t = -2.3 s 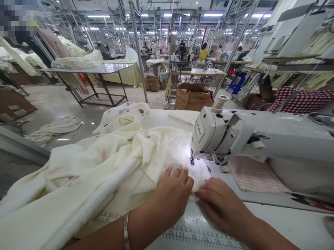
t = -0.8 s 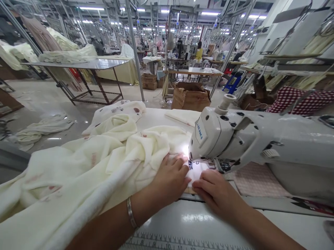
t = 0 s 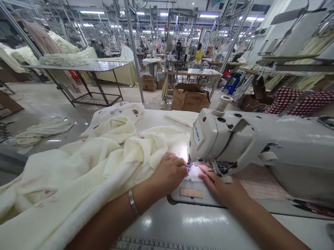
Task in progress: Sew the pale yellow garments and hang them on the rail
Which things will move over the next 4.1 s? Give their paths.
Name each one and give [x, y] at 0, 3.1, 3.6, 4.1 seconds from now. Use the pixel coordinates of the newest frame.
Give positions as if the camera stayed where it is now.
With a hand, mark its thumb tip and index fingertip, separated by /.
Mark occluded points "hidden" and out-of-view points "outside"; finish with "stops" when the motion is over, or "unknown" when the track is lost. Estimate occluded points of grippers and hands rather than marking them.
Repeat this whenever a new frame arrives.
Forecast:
pale yellow fleece garment: hidden hidden [27, 226] [100, 208]
right hand: [204, 173]/[201, 173] outside unknown

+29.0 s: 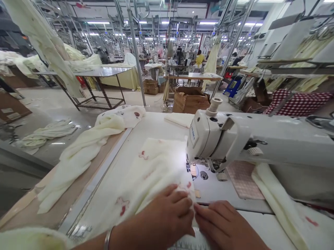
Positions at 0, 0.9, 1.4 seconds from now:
pale yellow fleece garment: [146, 191] [136, 215] hidden
left hand: [198, 235]/[191, 216] [194, 224]/[194, 216] unknown
right hand: [207, 226]/[195, 218] [200, 238]/[190, 224] outside/[198, 237]

